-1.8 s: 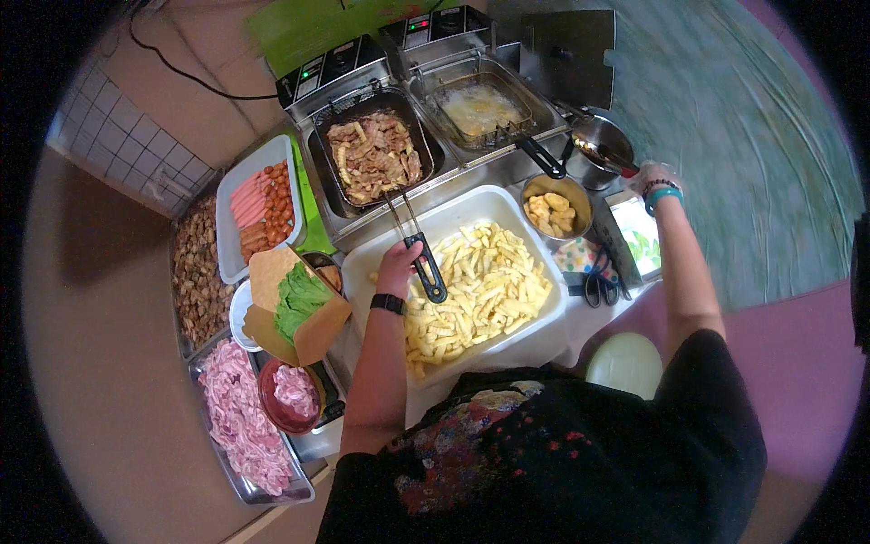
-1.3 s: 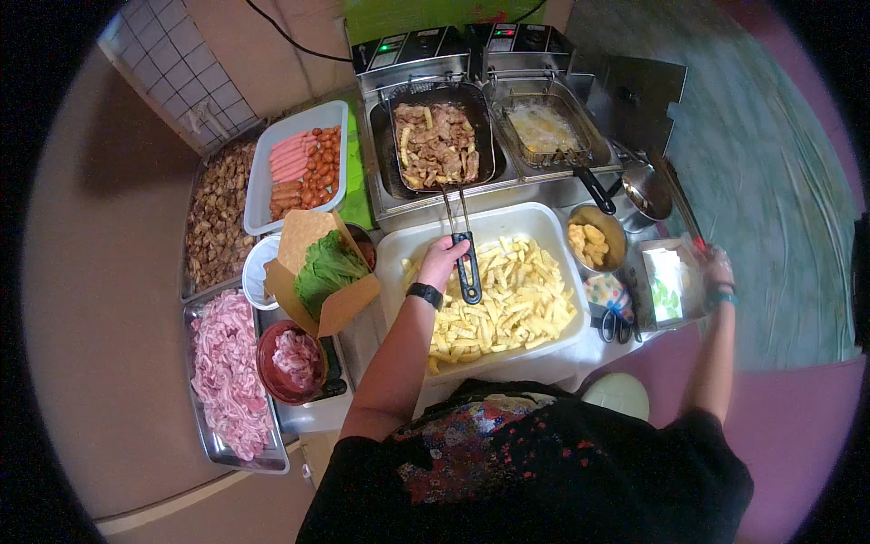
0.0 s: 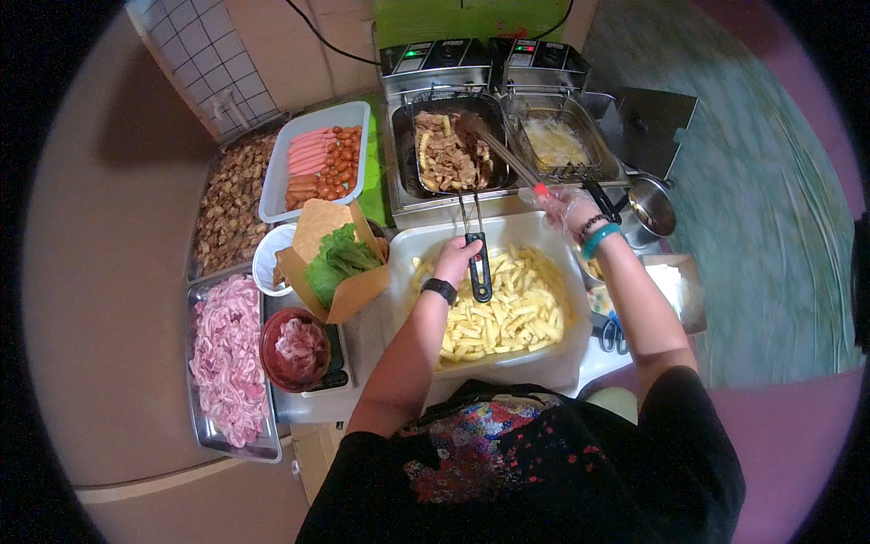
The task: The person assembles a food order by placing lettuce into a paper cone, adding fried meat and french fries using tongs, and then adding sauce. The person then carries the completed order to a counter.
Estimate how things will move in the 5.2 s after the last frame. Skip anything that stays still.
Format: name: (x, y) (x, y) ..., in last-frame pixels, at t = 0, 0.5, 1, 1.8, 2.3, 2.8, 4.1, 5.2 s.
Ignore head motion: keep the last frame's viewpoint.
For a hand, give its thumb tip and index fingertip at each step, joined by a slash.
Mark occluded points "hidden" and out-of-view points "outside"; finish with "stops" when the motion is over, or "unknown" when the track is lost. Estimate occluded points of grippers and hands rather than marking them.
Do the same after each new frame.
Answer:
metal tongs with red handle: (508, 158) (491, 145) (511, 148) (528, 173) (533, 185) (511, 226) (496, 260) (489, 261)
left hand: (481, 242)/(484, 244) (482, 241)/(484, 244) (490, 238)/(493, 240) (483, 236)/(486, 240) (466, 212)/(473, 230) (492, 273)/(500, 284) (500, 271)/(504, 279) (489, 274)/(494, 283)
right hand: (541, 202)/(544, 207) (520, 182)/(521, 186) (541, 188)/(545, 188) (557, 220)/(556, 221) (562, 242)/(558, 244) (528, 275)/(518, 278) (492, 293)/(487, 296) (614, 339)/(626, 327)

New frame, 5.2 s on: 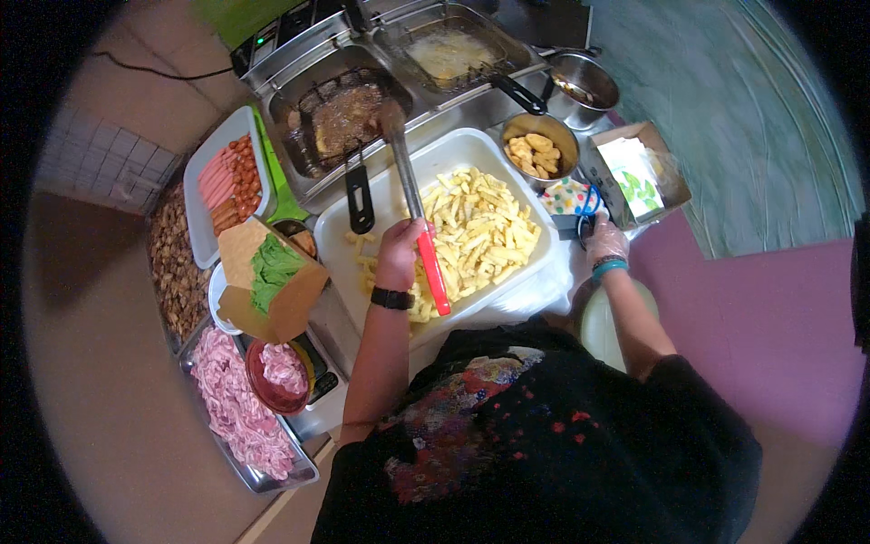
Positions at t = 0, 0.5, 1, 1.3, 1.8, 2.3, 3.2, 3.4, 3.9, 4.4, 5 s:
metal tongs with red handle: (415, 207) (410, 201) (408, 169) (405, 171) (389, 181) (388, 178) (436, 190) (500, 194) (570, 203) (582, 201) (548, 177)
black-handled kitchen scissors: (590, 224) (618, 231) (618, 208) (465, 135) (392, 94) (394, 92) (547, 175) (585, 167) (596, 141) (607, 144) (620, 105)
small piece of fried meat: hidden hidden (341, 69) (335, 72) (320, 86) (326, 89) (387, 72) (474, 59) (577, 70) (592, 75) hidden
left hand: (419, 220)/(430, 226) (417, 202)/(431, 207) (421, 178)/(439, 183) (418, 174)/(435, 181) (406, 184)/(423, 190) (409, 185)/(425, 189) (450, 212)/(466, 218) (501, 228)/(514, 231) (556, 233)/(567, 247) (567, 229)/(577, 240) (536, 207)/(549, 217)
right hand: (592, 234)/(601, 216) (620, 233)/(617, 219) (628, 229)/(617, 210) (483, 162)/(491, 132) (398, 114)/(393, 82) (401, 110)/(391, 85) (553, 199)/(558, 171) (599, 204)/(606, 164) (593, 178)/(610, 144) (608, 172)/(616, 144) (630, 118)/(636, 115)

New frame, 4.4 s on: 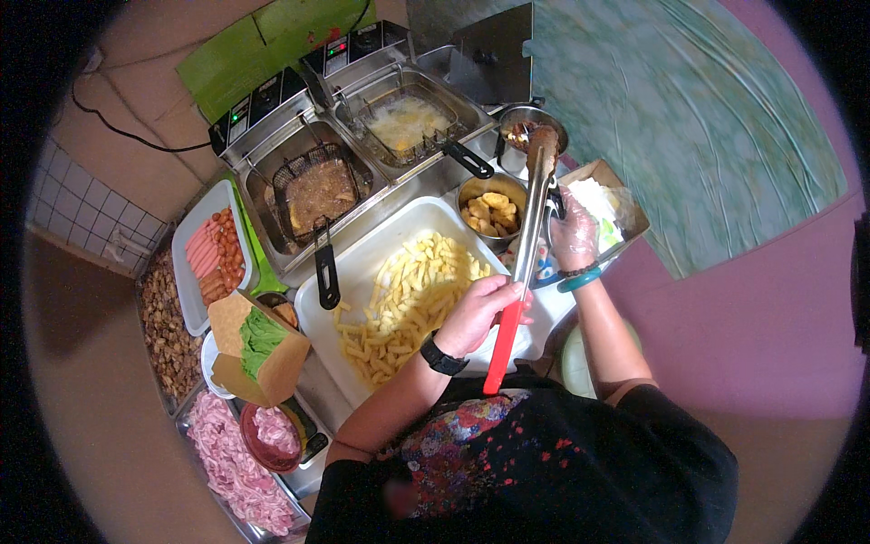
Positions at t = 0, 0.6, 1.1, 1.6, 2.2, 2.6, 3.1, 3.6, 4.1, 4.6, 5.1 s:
metal tongs with red handle: (523, 258) (485, 245) (464, 242) (467, 247) (476, 232) (558, 197) (544, 151) (548, 159) stops
black-handled kitchen scissors: (553, 194) (568, 150) (557, 254) (546, 259) (552, 266) stops
left hand: (516, 285)/(528, 292) (483, 269)/(497, 276) (467, 274)/(480, 277) (470, 281)/(484, 281) (491, 272)/(499, 271) (472, 287)/(477, 273) (468, 297)/(475, 287) (505, 300)/(482, 257) (461, 295)/(450, 288) (441, 338)/(427, 323) (257, 411)/(236, 410)
right hand: (557, 221)/(561, 192) (579, 161)/(584, 157) (558, 270)/(569, 257) (553, 266)/(559, 258) (487, 315)/(496, 258) (575, 249)/(580, 239) (560, 151)/(575, 147) (462, 228)/(461, 177) (421, 262)/(424, 196) (379, 221)/(385, 214) (331, 259)/(334, 274)

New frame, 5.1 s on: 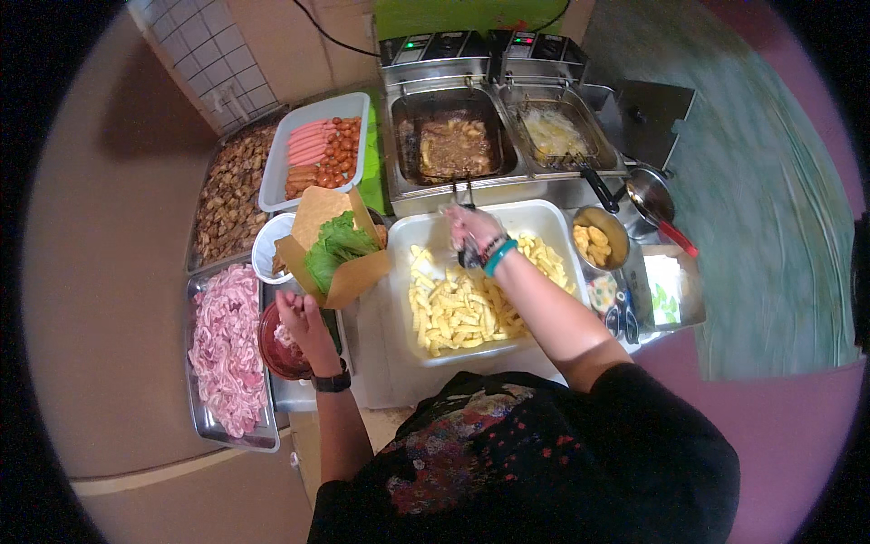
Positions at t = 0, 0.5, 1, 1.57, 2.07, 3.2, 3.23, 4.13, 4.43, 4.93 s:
wire fry basket with black handle: (453, 144) (461, 129) (458, 125) (456, 127) (468, 98) (461, 125) stops
brown paper takeout box: (333, 248) (338, 245) (342, 248) (386, 273) (391, 270) (392, 269) (392, 269) (393, 267) (396, 264) (399, 261)
green lettuce leaves: (340, 248) (345, 243) (351, 245) (395, 276) (400, 275) stops
left hand: (309, 300)/(285, 289) (333, 287)/(325, 277) (335, 295)/(333, 282) (375, 325)/(373, 312) (387, 328)/(384, 314) (393, 329)/(390, 317) (392, 329)/(390, 317) (389, 326)/(388, 315) (384, 318)/(388, 307) (388, 319)/(383, 304)
right hand: (455, 207)/(450, 221) (482, 229)/(478, 233) (484, 230)/(481, 232) (486, 233)/(485, 235) (502, 208)/(491, 212) (492, 235)/(492, 234) stops

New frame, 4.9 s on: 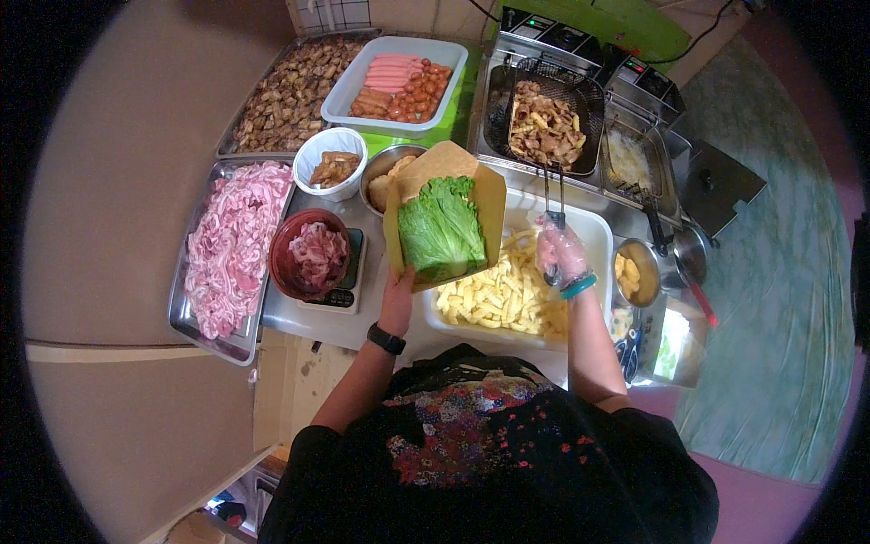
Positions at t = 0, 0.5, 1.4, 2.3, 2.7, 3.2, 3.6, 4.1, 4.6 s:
wire fry basket with black handle: (552, 118) (551, 118) (550, 118) (547, 122) (551, 89) (547, 100) stops
brown paper takeout box: (443, 218) (443, 217) (439, 217) (394, 192) (400, 190) (401, 188) (414, 190) (413, 195) (423, 187)
green lettuce leaves: (442, 227) (442, 227) (437, 226) (399, 204) (400, 201) (396, 201) (404, 204) (405, 209) (404, 195)
left hand: (412, 271)/(411, 254) (412, 271)/(410, 255) (410, 270)/(408, 255) (374, 249)/(371, 235) (383, 245)/(377, 229) (384, 238)/(375, 222) (391, 244)/(376, 219) (394, 255)/(368, 224) (394, 234)/(385, 208)
right hand: (548, 224)/(538, 223) (549, 224)/(539, 221) (549, 224)/(539, 222) (559, 216)/(547, 213) (583, 138)/(575, 140) (602, 148)/(572, 147) (474, 181)/(469, 175) (403, 172)/(412, 174) (404, 171)/(421, 158)

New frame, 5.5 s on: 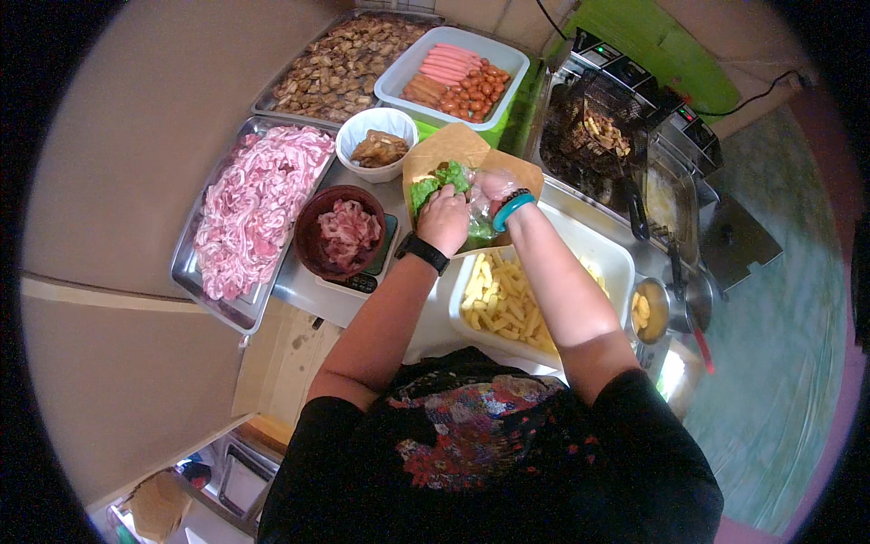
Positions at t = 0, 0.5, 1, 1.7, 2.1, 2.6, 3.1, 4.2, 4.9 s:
wire fry basket with black handle: (600, 129) (600, 129) (600, 129) (600, 129) (600, 129) (607, 130) (626, 131) (619, 107) (552, 127)
brown paper takeout box: (469, 188) (461, 189) (453, 193) (441, 202) (428, 203) (436, 202) (447, 212) (481, 210) (491, 208)
green lettuce leaves: (444, 190) (458, 198) (462, 204) (448, 210) (434, 211) (443, 212) (452, 222) (472, 217) (455, 215)
small lettuce scrap: hidden (504, 142) (607, 299) (699, 298) (699, 298) (699, 298) (699, 298) hidden hidden
left hand: (467, 206)/(464, 206) (462, 210)/(465, 203) (445, 203)/(451, 188) (405, 234)/(364, 201) (406, 255)/(405, 235) (423, 264)/(424, 253) (421, 265)/(419, 245) (447, 256)/(440, 234) (432, 241)/(436, 234)
right hand: (469, 175)/(468, 180) (510, 144)/(492, 142) (623, 291)/(617, 283) (742, 335)/(732, 327) (664, 283)/(646, 273) (624, 181)/(610, 178) (616, 226)/(603, 225) (621, 268)/(605, 255) (553, 286)/(557, 267)

